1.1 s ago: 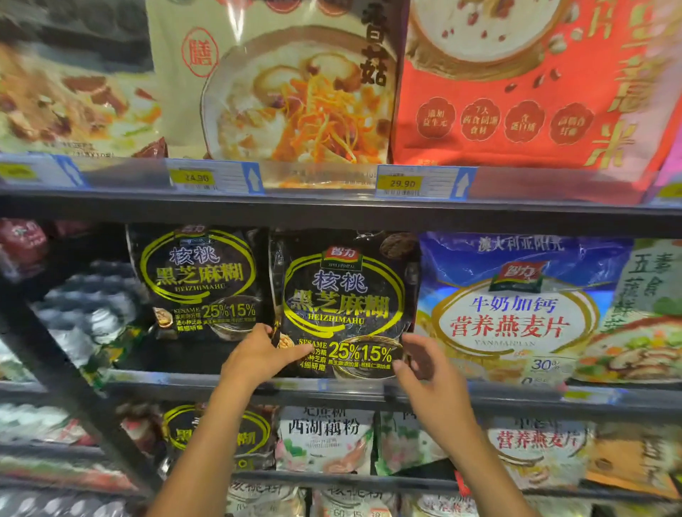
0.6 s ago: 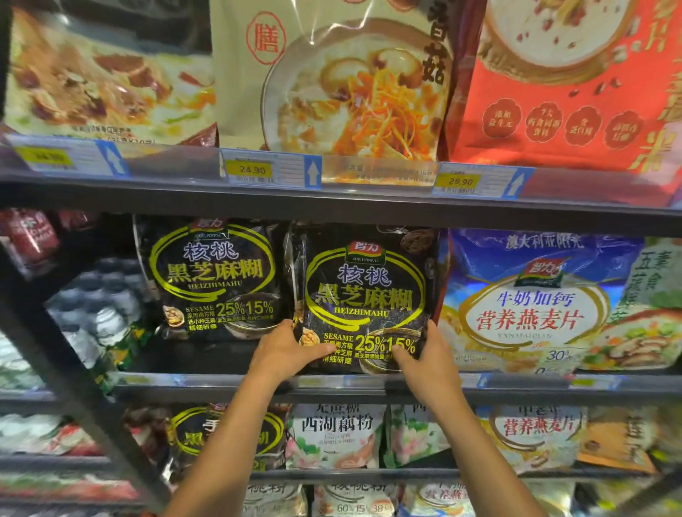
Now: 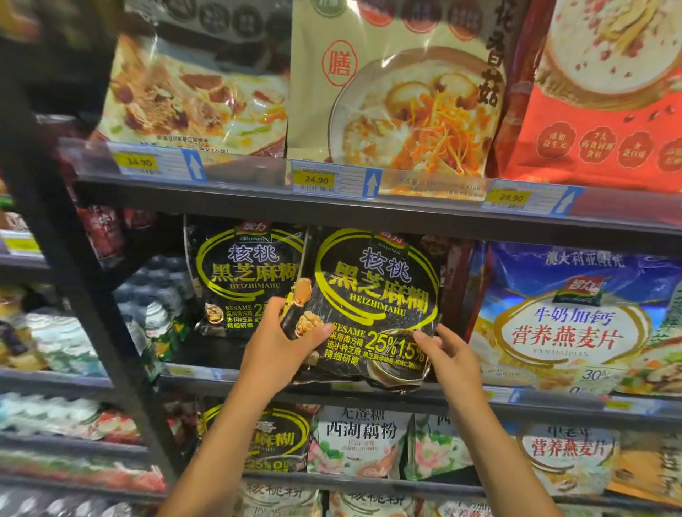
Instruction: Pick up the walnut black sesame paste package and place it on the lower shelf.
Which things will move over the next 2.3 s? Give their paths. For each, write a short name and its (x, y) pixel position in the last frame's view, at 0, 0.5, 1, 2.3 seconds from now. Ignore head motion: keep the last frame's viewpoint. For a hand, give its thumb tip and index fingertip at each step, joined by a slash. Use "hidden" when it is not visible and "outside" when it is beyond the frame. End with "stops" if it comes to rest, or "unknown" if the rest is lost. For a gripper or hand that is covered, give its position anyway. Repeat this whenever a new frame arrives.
black walnut sesame paste package: (370, 304) (326, 346) (264, 343) (255, 294)
left hand: (328, 324)/(299, 319) (266, 404)/(252, 386) (211, 381)/(193, 357) (227, 336)/(195, 299)
right hand: (412, 328)/(420, 322) (379, 364)/(371, 356) (309, 346)/(311, 334) (269, 344)/(300, 329)

